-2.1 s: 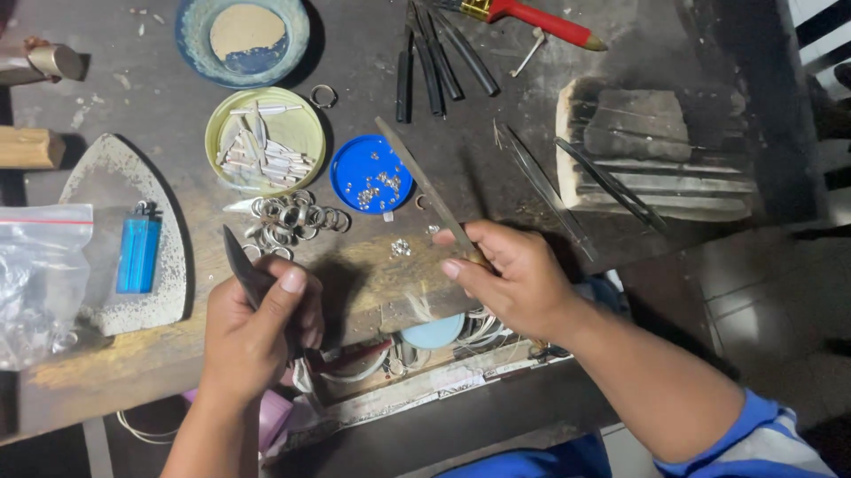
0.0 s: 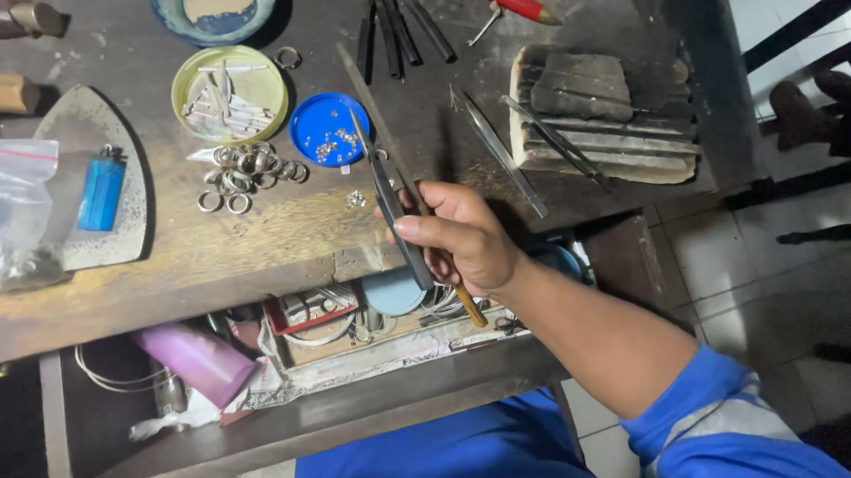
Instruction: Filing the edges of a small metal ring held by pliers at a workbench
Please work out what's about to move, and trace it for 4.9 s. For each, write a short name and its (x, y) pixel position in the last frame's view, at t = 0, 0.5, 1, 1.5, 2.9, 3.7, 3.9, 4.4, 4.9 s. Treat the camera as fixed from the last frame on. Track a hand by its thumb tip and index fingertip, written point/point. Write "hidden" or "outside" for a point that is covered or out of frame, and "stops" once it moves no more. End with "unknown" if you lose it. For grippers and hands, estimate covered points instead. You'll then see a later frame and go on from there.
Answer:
metal file with wooden handle: (410, 186) (403, 183) (403, 185) (390, 211) (435, 158) (431, 163) (417, 173) (404, 155) (361, 168)
dark needle-nose pliers: (392, 210) (388, 210) (378, 214) (315, 226) (269, 196) stops
right hand: (397, 223)/(394, 219) (395, 224)/(393, 221) (385, 241)/(389, 226) (384, 266)/(374, 231) (427, 203)/(418, 190) (418, 206)/(417, 199) (411, 210)/(405, 191) (398, 195)/(396, 188) (392, 198)/(397, 190)

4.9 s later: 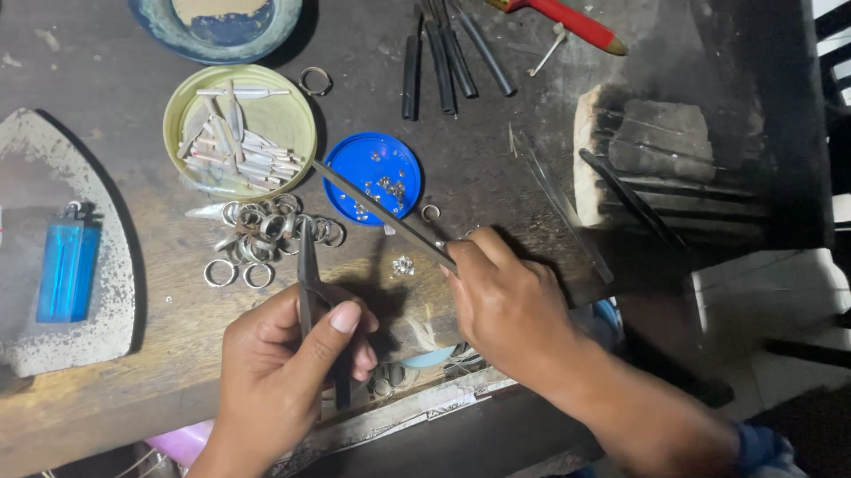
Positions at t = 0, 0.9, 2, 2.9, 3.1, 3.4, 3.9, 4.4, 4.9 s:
metal file with wooden handle: (412, 235) (533, 232) (529, 240) (528, 240) (529, 240) (524, 246) (535, 232) (517, 263) (520, 260)
dark needle-nose pliers: (311, 299) (417, 375) (433, 374) (431, 376) (432, 375) (433, 375) (428, 371) (435, 385) (436, 390)
tiny metal ring: hidden (478, 282) (466, 318) (463, 324) (463, 325) (465, 324) (463, 317) (478, 334) (480, 339)
left hand: (354, 312)/(367, 328) (456, 387)/(440, 428) (450, 383)/(407, 417) (447, 382)/(409, 415) (447, 382)/(409, 415) (447, 383)/(412, 413) (442, 380)/(404, 414) (448, 391)/(407, 420) (451, 395)/(405, 424)
right hand: (452, 274)/(458, 264) (488, 276)/(486, 269) (475, 309)/(477, 280) (471, 319)/(476, 286) (470, 323)/(477, 288) (469, 322)/(478, 291) (489, 306)/(476, 285) (483, 344)/(478, 330) (484, 350)/(480, 334)

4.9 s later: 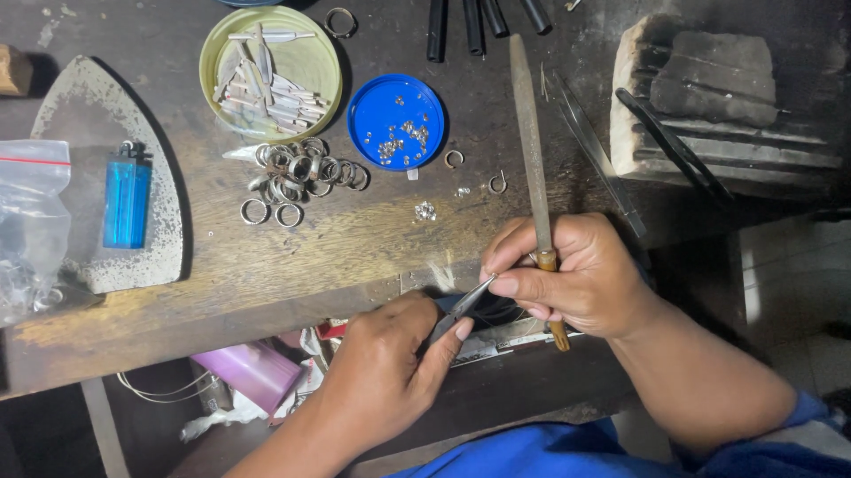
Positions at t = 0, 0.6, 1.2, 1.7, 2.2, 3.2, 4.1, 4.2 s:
metal file with wooden handle: (539, 197) (535, 198) (537, 202) (528, 195) (513, 225) (499, 254) (530, 348) (526, 356)
dark needle-nose pliers: (449, 321) (448, 318) (449, 322) (446, 315) (445, 343) (437, 342) (443, 329) (444, 330)
tiny metal ring: (495, 275) (493, 273) (495, 277) (491, 270) (479, 292) (448, 291) (454, 284) (454, 283)
left hand: (463, 326)/(419, 351) (459, 326)/(418, 349) (463, 327)/(418, 354) (459, 323)/(423, 346) (466, 347)/(430, 379) (458, 338)/(451, 367) (459, 325)/(458, 347) (460, 325)/(458, 351)
right hand: (498, 286)/(495, 271) (497, 288)/(490, 267) (499, 285)/(494, 272) (496, 277)/(487, 255) (488, 294)/(481, 285) (480, 302)/(457, 276) (543, 363)/(518, 319) (546, 373)/(519, 332)

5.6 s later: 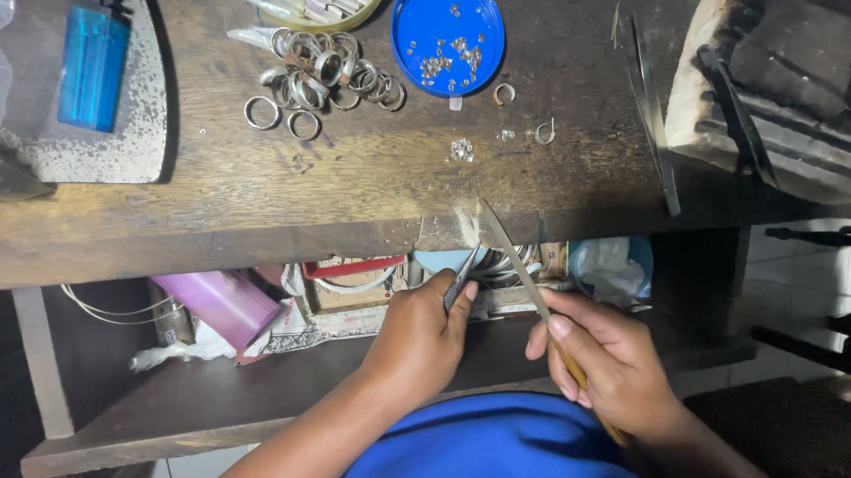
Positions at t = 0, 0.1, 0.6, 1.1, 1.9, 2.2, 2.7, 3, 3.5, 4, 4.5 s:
metal file with wooden handle: (549, 319) (543, 328) (530, 315) (520, 296) (548, 311) (513, 282) (509, 280) (524, 306) (526, 228) (532, 240) (523, 242)
dark needle-nose pliers: (455, 288) (454, 289) (454, 288) (453, 287) (451, 288) (450, 288) (449, 287) (449, 287) (469, 320) (475, 331) (474, 329)
tiny metal ring: (479, 244) (478, 245) (479, 247) (479, 246) (478, 246) (477, 244) (476, 245) (478, 246) (517, 289) (522, 306) (518, 304)
left hand: (470, 289)/(464, 301) (471, 289)/(467, 295) (470, 290)/(461, 303) (469, 290)/(457, 309) (467, 288)/(454, 310) (467, 289)/(452, 311) (465, 288)/(450, 310) (464, 290)/(451, 311) (494, 326)/(475, 339) (503, 345)/(476, 347) (499, 339)/(480, 340)
right hand: (559, 328)/(537, 291) (554, 334)/(532, 298) (544, 328)/(524, 291) (533, 314)/(515, 278) (561, 323)/(543, 283) (527, 295)/(506, 262) (524, 297)/(505, 263) (536, 319)/(517, 286) (526, 298)/(529, 238) (521, 308)/(528, 260) (520, 312)/(530, 246)

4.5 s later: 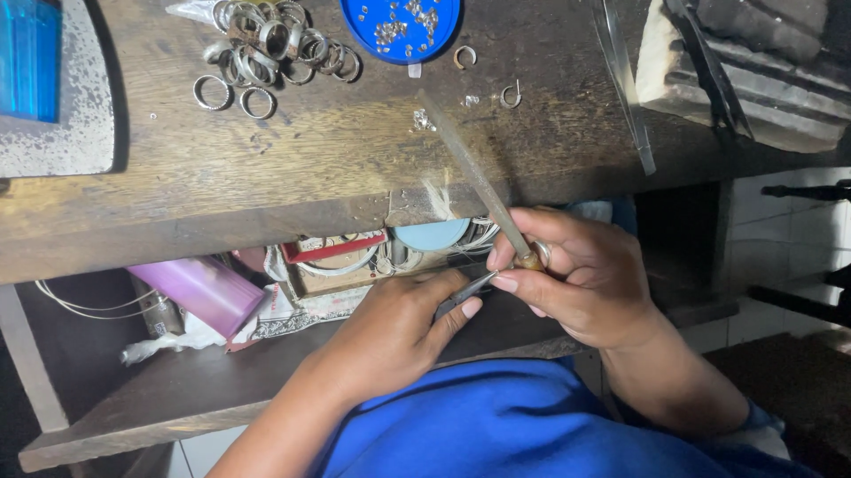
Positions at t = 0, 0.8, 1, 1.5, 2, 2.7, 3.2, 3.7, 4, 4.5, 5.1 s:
metal file with wooden handle: (497, 210) (527, 259) (544, 277) (530, 282) (532, 282) (502, 254) (507, 264) (494, 254) (518, 279) (510, 187) (495, 215)
dark needle-nose pliers: (453, 300) (424, 260) (426, 259) (429, 256) (429, 257) (429, 257) (429, 257) (428, 258) (429, 256) (443, 279) (448, 294)
tiny metal ring: (496, 272) (452, 219) (454, 219) (458, 220) (457, 219) (456, 219) (457, 219) (455, 219) (457, 219) (485, 248) (489, 270)
left hand: (478, 308)/(461, 310) (444, 259)/(425, 279) (442, 258)/(426, 277) (440, 257)/(422, 280) (443, 256)/(425, 279) (444, 257)/(424, 279) (443, 257)/(428, 279) (442, 257)/(435, 268) (443, 258)/(429, 275) (454, 283)/(437, 292) (473, 297)/(449, 307)
right hand: (499, 280)/(505, 213) (537, 269)/(516, 227) (552, 285)/(528, 247) (542, 289)/(516, 253) (543, 291)/(520, 253) (519, 269)/(496, 231) (521, 277)/(497, 241) (511, 270)/(488, 234) (529, 292)/(508, 255) (516, 253)/(509, 215) (499, 277)/(508, 208)

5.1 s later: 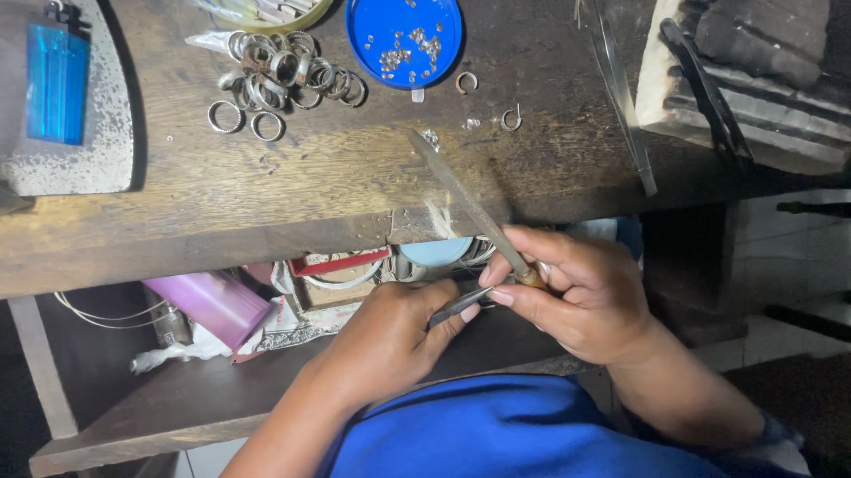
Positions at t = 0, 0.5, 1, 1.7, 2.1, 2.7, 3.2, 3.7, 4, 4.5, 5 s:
metal file with wooden handle: (495, 234) (492, 229) (492, 229) (486, 228) (483, 229) (484, 227) (510, 227) (511, 312) (506, 303) (506, 306) (511, 309)
dark needle-nose pliers: (448, 311) (450, 311) (450, 311) (448, 308) (449, 307) (449, 307) (430, 280) stops
tiny metal ring: (489, 288) (491, 290) (491, 290) (488, 285) (487, 285) (488, 283) (455, 249) (457, 237) stops
left hand: (473, 314)/(450, 323) (472, 316)/(450, 320) (473, 319)/(454, 319) (471, 315)/(456, 310) (472, 316)/(451, 316) (471, 314)/(449, 315) (444, 284)/(428, 299) stops
right hand: (498, 295)/(507, 228) (496, 302)/(506, 227) (500, 299)/(509, 227) (496, 296)/(502, 225) (496, 297)/(500, 227) (498, 294)/(502, 224) (518, 278)/(506, 226) (526, 326)/(505, 283) (524, 322)/(504, 279) (523, 324)/(504, 281) (530, 329)/(511, 286)

